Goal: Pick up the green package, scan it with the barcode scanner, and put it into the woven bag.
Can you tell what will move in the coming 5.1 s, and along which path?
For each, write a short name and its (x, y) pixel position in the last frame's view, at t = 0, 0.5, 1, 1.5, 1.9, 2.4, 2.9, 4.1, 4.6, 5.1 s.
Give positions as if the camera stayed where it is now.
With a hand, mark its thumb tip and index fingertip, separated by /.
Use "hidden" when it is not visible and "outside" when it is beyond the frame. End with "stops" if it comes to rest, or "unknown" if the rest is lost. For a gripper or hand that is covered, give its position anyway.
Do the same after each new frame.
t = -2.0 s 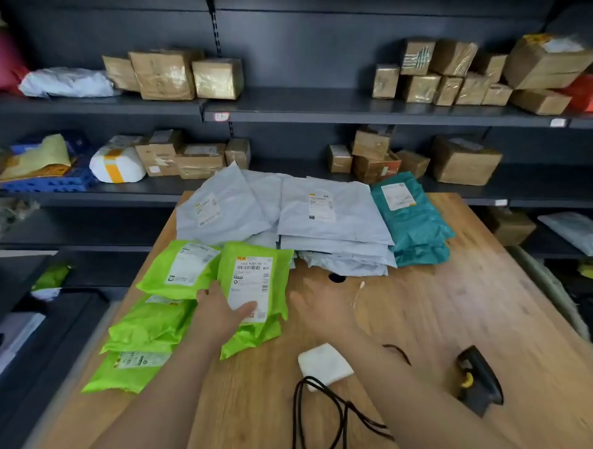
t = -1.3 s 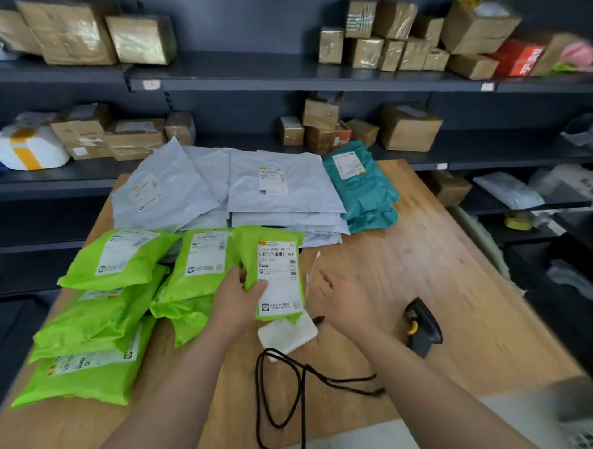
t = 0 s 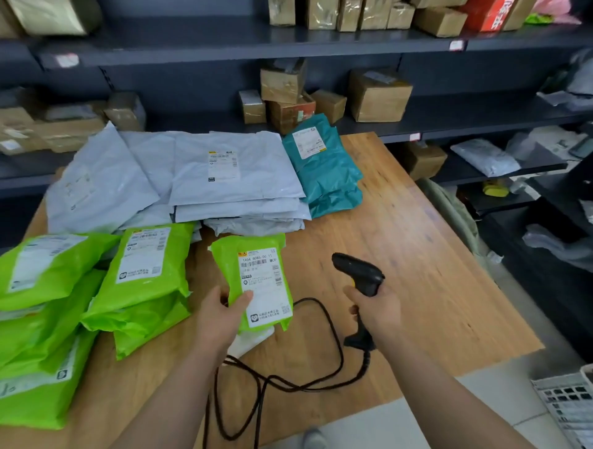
small green package: (254, 281) (236, 272) (233, 270) (234, 269) (233, 270) (232, 271) (240, 270) (271, 273) (280, 272) (360, 263)
black barcode scanner: (362, 294) (316, 277) (297, 284) (301, 287) (307, 292) (312, 295) (328, 285) (360, 295) (369, 298) (367, 303)
left hand: (250, 294)/(243, 296) (236, 293)/(224, 276) (241, 291)/(222, 275) (240, 292)/(221, 276) (239, 294)/(221, 276) (239, 293)/(221, 276) (242, 284)/(235, 271) (271, 285)/(265, 275) (276, 281)/(271, 272) (351, 272)/(342, 259)
right hand: (348, 286)/(357, 284) (305, 280)/(313, 281) (289, 287)/(298, 292) (291, 291)/(302, 297) (295, 296)/(307, 300) (300, 302)/(311, 307) (311, 284)/(320, 285) (344, 287)/(354, 293) (356, 296)/(379, 297) (384, 276)/(386, 260)

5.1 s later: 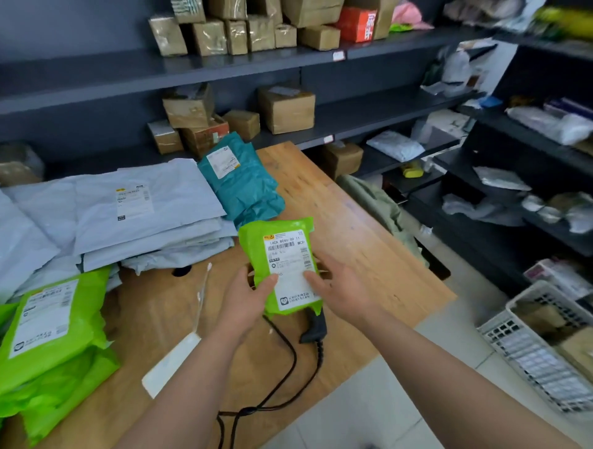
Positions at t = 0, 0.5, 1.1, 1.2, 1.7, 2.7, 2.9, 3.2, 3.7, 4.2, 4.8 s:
small green package: (283, 265) (413, 236) (430, 186) (424, 186) (397, 207) (370, 241) (368, 243) (366, 244) (366, 247) (363, 254) (394, 225)
left hand: (275, 275)/(267, 265) (402, 241)/(399, 236) (430, 190)/(419, 190) (419, 192)/(408, 190) (381, 203)/(366, 188) (376, 212)/(363, 192) (376, 210)/(364, 190) (376, 212)/(365, 194) (376, 234)/(367, 230) (369, 234)/(361, 235) (391, 219)/(377, 210)
right hand: (305, 271)/(306, 255) (433, 238)/(422, 226) (443, 190)/(437, 182) (439, 187)/(433, 180) (407, 204)/(402, 204) (379, 237)/(374, 237) (377, 238)/(373, 238) (375, 242)/(370, 241) (377, 244)/(374, 243) (371, 248)/(367, 250) (396, 216)/(388, 209)

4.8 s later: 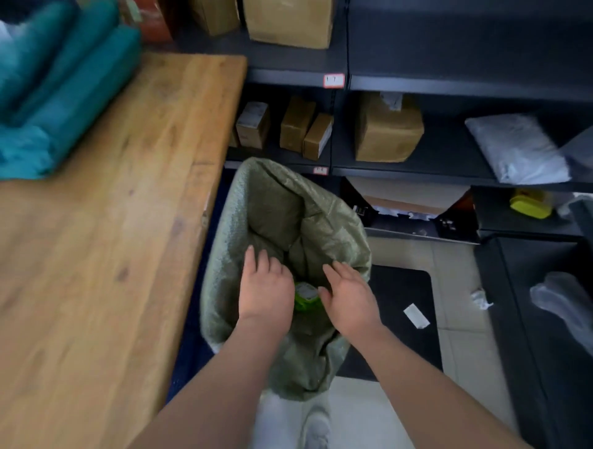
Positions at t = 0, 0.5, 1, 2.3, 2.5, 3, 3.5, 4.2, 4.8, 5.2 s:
left hand: (283, 287)/(281, 255) outside outside outside outside outside outside outside outside outside
right hand: (321, 283)/(326, 259) (63, 314)/(87, 249) outside outside outside outside outside outside outside outside

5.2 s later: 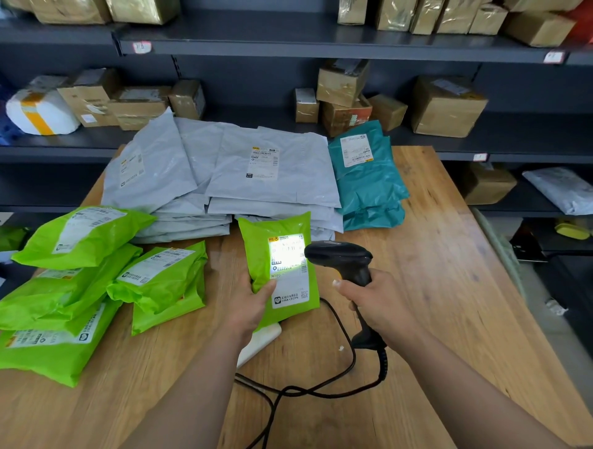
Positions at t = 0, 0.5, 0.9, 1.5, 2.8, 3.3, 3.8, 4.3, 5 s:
flat green package: (280, 268) (280, 268) (280, 268) (280, 269) (353, 264) (370, 264) (376, 266) stops
wide green package: (158, 274) (158, 274) (158, 274) (158, 274) (158, 274) (158, 274) (158, 274) (198, 286) (224, 291)
black barcode scanner: (353, 284) (366, 287) (371, 293) (371, 296) (421, 298) (416, 292) (342, 281) (294, 279) (293, 286)
thin green package: (167, 309) (167, 309) (167, 309) (167, 309) (167, 309) (167, 309) (167, 309) (188, 319) (157, 303)
left hand: (275, 279)/(268, 264) (275, 280)/(268, 265) (275, 281)/(267, 267) (275, 280)/(268, 269) (346, 271)/(334, 262) (348, 270)/(338, 261) (206, 259)/(195, 252) (192, 279)/(153, 278) (222, 285)/(212, 288)
right hand: (334, 281)/(346, 292) (346, 285)/(361, 297) (351, 290)/(365, 304) (351, 294)/(365, 309) (401, 287)/(409, 288) (397, 280)/(403, 281) (323, 273)/(331, 270) (275, 270)/(285, 269) (274, 279)/(286, 289)

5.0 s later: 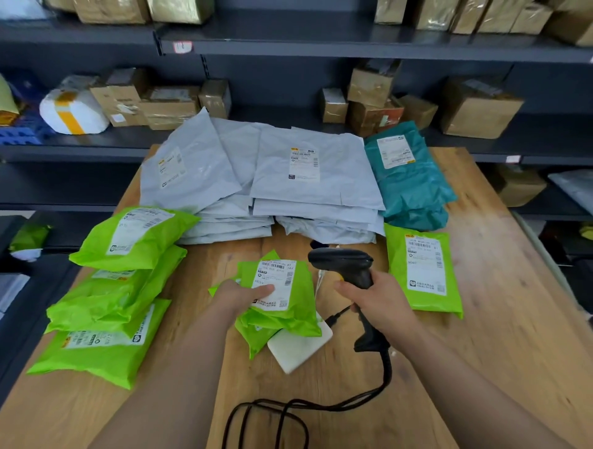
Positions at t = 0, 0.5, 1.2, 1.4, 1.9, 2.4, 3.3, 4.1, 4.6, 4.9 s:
wide green package: (276, 293) (292, 264) (297, 261) (298, 260) (299, 260) (298, 262) (300, 264) (292, 254) (296, 236) (325, 228)
black barcode scanner: (357, 290) (366, 279) (372, 282) (372, 284) (373, 284) (375, 285) (389, 294) (383, 325) (383, 320) (388, 327)
left hand: (274, 287)/(262, 290) (290, 273)/(278, 259) (298, 272)/(282, 255) (299, 272)/(284, 256) (300, 272)/(283, 256) (300, 273)/(283, 256) (299, 275)/(283, 257) (294, 263)/(278, 253) (297, 243)/(280, 236) (325, 235)/(309, 228)
right hand: (336, 282)/(348, 293) (347, 267)/(360, 284) (352, 271)/(367, 289) (352, 274)/(369, 289) (353, 272)/(370, 289) (355, 274)/(374, 291) (370, 289)/(392, 304) (366, 314)/(377, 327) (371, 308)/(393, 321) (422, 275)/(446, 264)

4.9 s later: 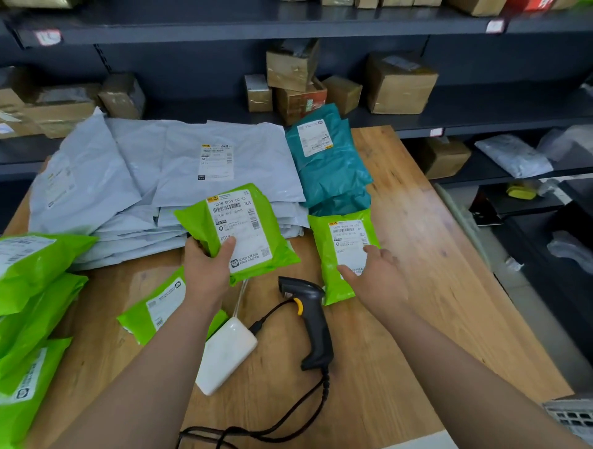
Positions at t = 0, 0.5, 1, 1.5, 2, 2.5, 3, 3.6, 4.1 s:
flat green package: (346, 253) (351, 249) (446, 251) outside outside (542, 229) (476, 244) (438, 258) (428, 264)
wide green package: (236, 231) (278, 240) (354, 246) (535, 275) (553, 249) (496, 241) (454, 263) (426, 274) (420, 282)
left hand: (232, 240)/(216, 235) (269, 240)/(255, 236) (348, 244)/(335, 235) (535, 272)/(512, 263) (547, 242)/(533, 239) (491, 238)/(484, 239) (454, 262)/(447, 261) (432, 278)/(423, 275) (422, 284)/(418, 282)
right hand: (341, 265)/(365, 249) (346, 266)/(377, 227) (435, 273)/(482, 222) outside outside (545, 243)/(545, 210) (484, 255)/(468, 229) (444, 266)/(432, 242) (435, 272)/(423, 249)

